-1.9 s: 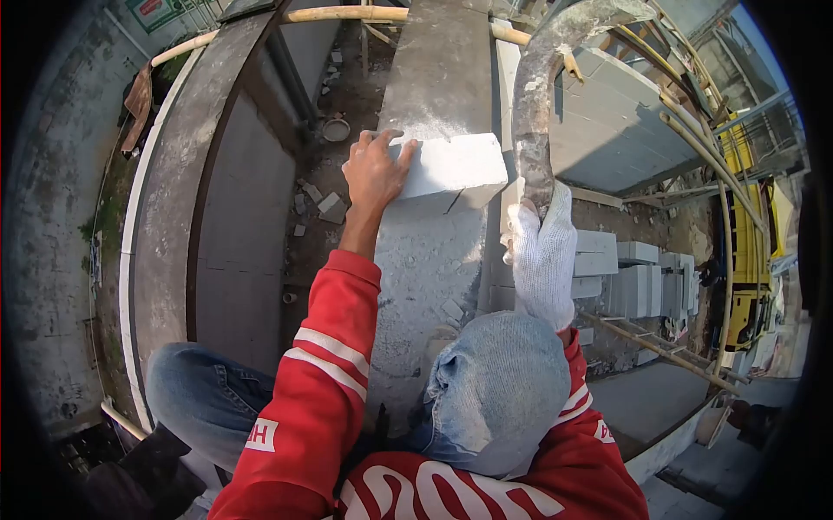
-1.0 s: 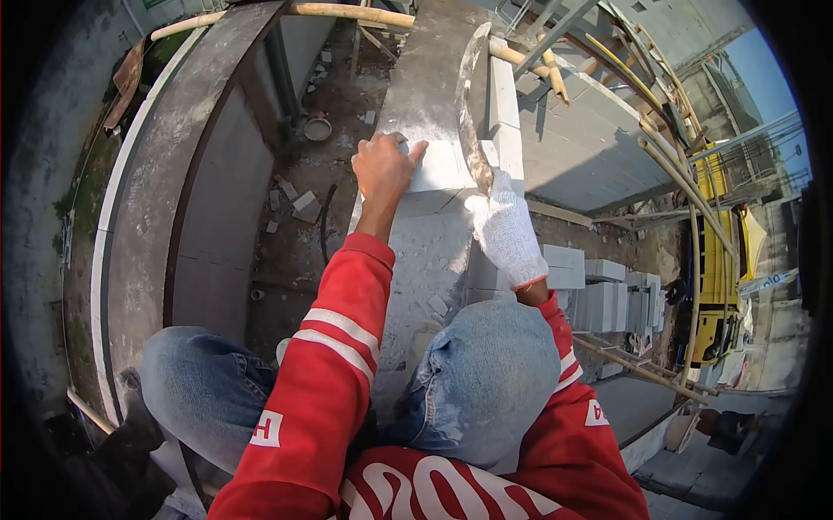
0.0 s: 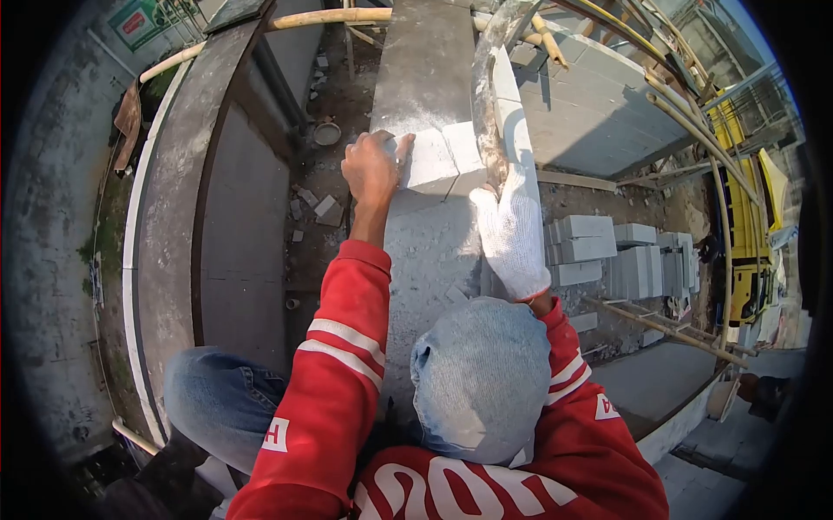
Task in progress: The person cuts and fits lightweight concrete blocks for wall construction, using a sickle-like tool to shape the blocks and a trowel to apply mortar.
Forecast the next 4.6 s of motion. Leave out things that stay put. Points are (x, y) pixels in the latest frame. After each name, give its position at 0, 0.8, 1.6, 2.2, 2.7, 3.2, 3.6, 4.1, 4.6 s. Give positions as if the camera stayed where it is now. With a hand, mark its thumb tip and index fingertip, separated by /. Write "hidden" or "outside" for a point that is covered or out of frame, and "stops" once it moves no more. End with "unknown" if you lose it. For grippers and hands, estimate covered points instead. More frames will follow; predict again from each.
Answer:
curved metal sickle: (484, 97) (455, 132) (461, 93) (445, 112) (454, 122) (472, 138) (554, 169) (543, 172) (499, 153)
large white concrete block: (439, 161) (432, 161) (434, 160) (428, 160) (431, 161) (432, 159) (430, 216) (430, 205) (422, 189)
left hand: (410, 140)/(386, 139) (410, 137)/(386, 135) (408, 141)/(385, 141) (406, 135)/(385, 134) (407, 141)/(386, 138) (406, 141)/(387, 140) (383, 208)/(358, 204) (396, 217)/(368, 186) (412, 199)/(366, 178)
right hand: (479, 200)/(492, 180) (463, 225)/(480, 211) (470, 186)/(487, 169) (466, 197)/(473, 183) (468, 214)/(484, 198) (471, 226)/(481, 225) (517, 226)/(525, 217) (493, 233)/(502, 227) (491, 238)/(497, 235)

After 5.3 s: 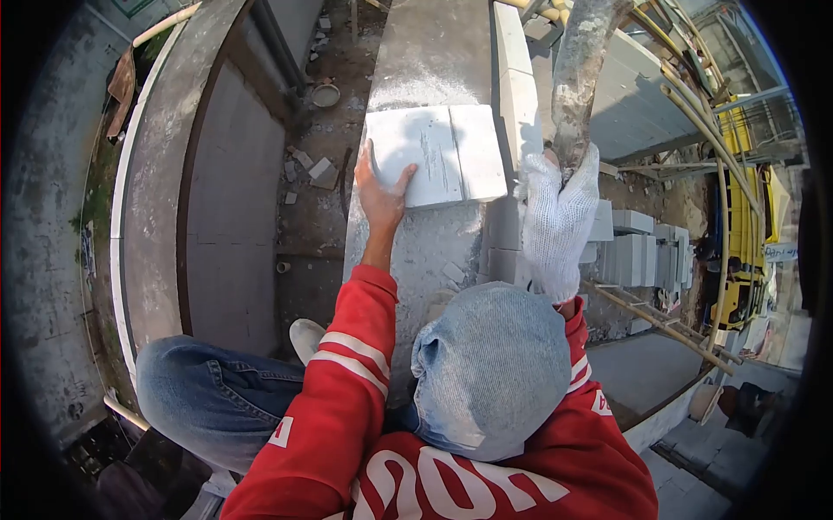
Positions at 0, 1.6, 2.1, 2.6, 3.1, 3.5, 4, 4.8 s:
curved metal sickle: (578, 71) (528, 33) (481, 61) (466, 77) (459, 114) (672, 79) (714, 75) (467, 161)
right hand: (519, 169)/(539, 151) (517, 122)/(532, 105) (479, 151)/(483, 155) (465, 164)/(471, 167) (455, 192)/(468, 201) (535, 176)/(536, 174) (590, 151)/(597, 149) (461, 242)/(471, 251)

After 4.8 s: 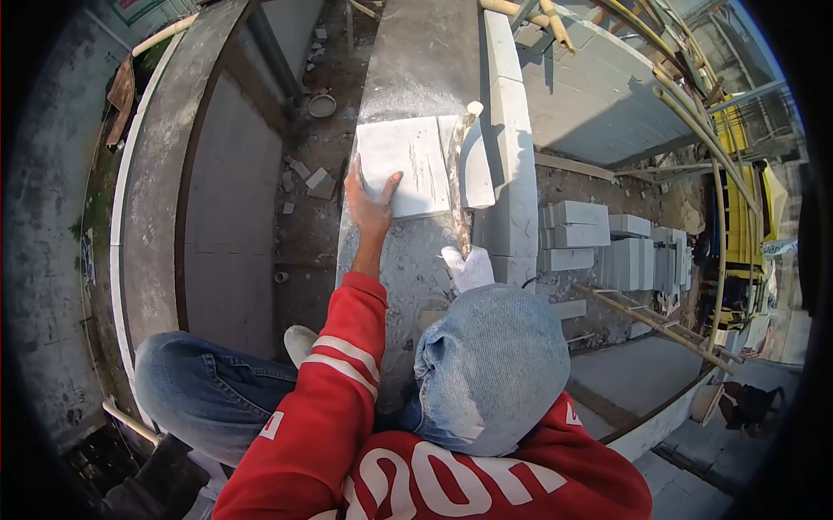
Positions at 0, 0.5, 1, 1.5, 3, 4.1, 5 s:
curved metal sickle: (456, 169) (572, 111) (501, 146) (490, 102) (526, 134) (476, 117) (503, 115)
narrow white concrete block piece: hidden hidden (470, 162) (467, 119) (537, 107) stops
left hand: (399, 172)/(356, 152) (397, 178)/(356, 159) (396, 175)/(357, 156) (404, 133)/(384, 104) (394, 199)/(404, 132) stops
right hand: (451, 249)/(461, 258) (490, 228)/(494, 228) (470, 216)/(499, 212) (456, 171)/(484, 163) (470, 243)/(486, 232) (465, 229)/(478, 212) (463, 220)/(489, 198)

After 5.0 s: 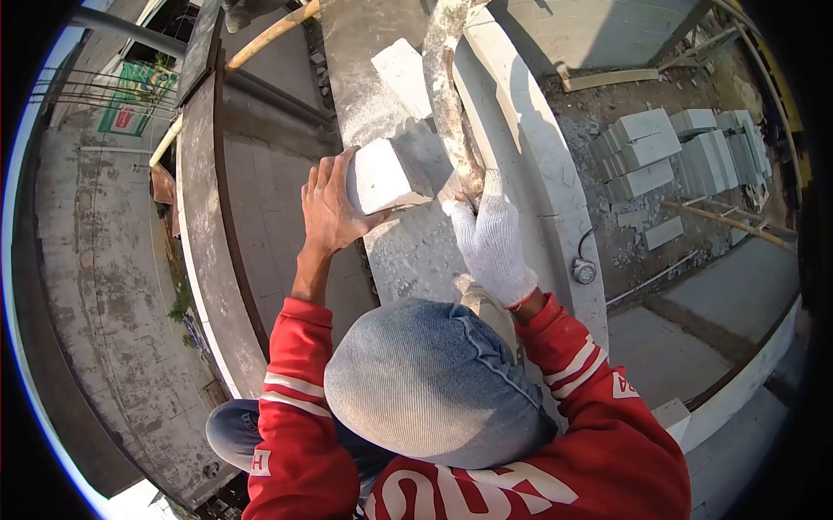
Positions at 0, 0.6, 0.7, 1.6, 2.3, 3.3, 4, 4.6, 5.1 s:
curved metal sickle: (440, 84) (405, 126) (415, 83) (408, 127) (420, 119) (431, 104) (420, 93) (417, 139) (434, 112)
right hand: (451, 216)/(468, 182) (442, 212)/(463, 173) (445, 212)/(470, 175) (446, 217)/(466, 190) (443, 234)/(460, 216) (445, 239)/(461, 220) (439, 227)/(459, 204) (447, 227)/(467, 200) (441, 231)/(461, 201)

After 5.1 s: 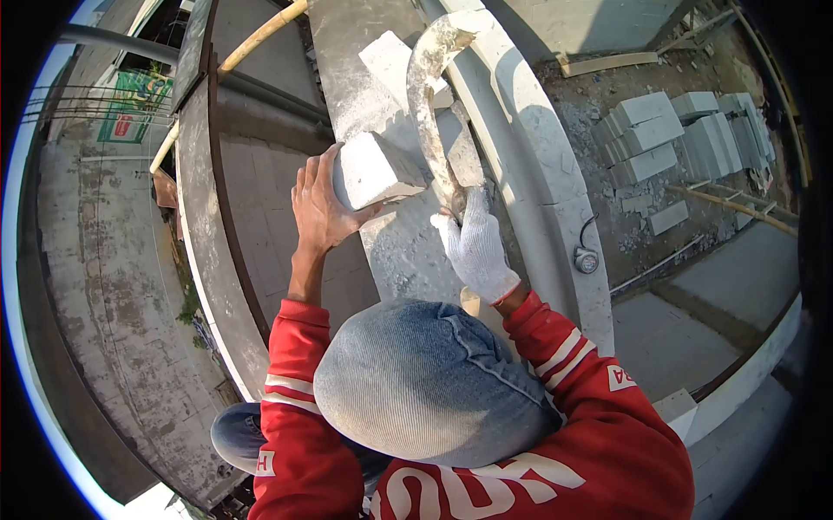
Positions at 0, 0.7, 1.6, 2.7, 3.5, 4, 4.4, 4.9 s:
curved metal sickle: (422, 104) (436, 112) (405, 148) (412, 163) (416, 67) (448, 135) (449, 156) (420, 95)
large white concrete block: (376, 172) (376, 172) (376, 172) (374, 173) (367, 176) (401, 226) (418, 242) (349, 208)
left hand: (374, 208)/(340, 149) (373, 207)/(340, 147) (374, 206)/(341, 145) (372, 211)/(339, 149) (315, 160)/(353, 170) (365, 232)/(381, 211) (391, 245)/(383, 230) (352, 250)/(308, 211)
right hand: (435, 225)/(454, 193) (442, 215)/(466, 188) (432, 208)/(447, 185) (435, 215)/(453, 191) (425, 159)/(431, 147) (452, 226)/(464, 197) (456, 238)/(462, 221) (430, 217)/(439, 194)

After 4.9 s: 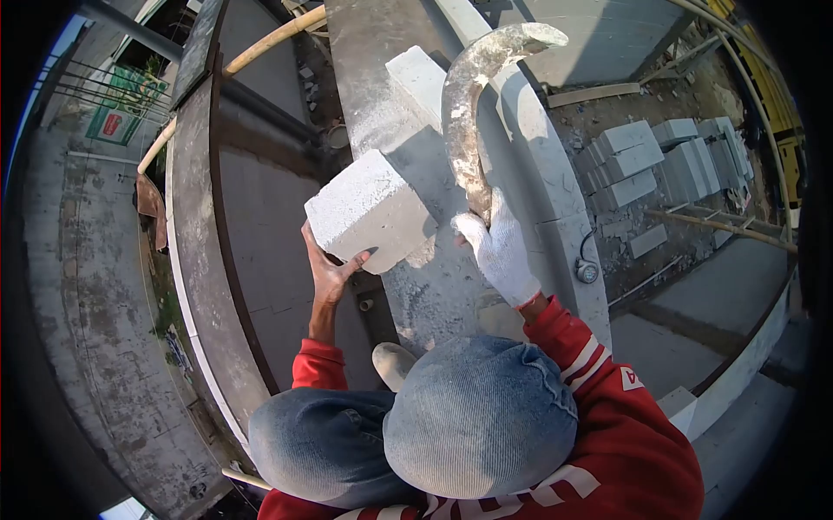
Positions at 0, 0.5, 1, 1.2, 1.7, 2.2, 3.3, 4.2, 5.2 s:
curved metal sickle: (461, 104) (453, 146) (435, 146) (398, 166) (429, 144) (454, 139) (435, 160) (427, 131) (405, 176)
large white concrete block: (370, 212) (380, 243) (390, 237) stops
left hand: (372, 255)/(324, 214) (339, 278)/(317, 224) (374, 230)/(351, 223) stops
right hand: (464, 219)/(469, 199) (487, 279)/(503, 249) (467, 279)/(485, 243) (466, 281)/(481, 252) (476, 271)/(493, 230) (481, 272)/(498, 237) (474, 266)/(485, 238) (457, 264)/(475, 229) (456, 267)/(471, 228)

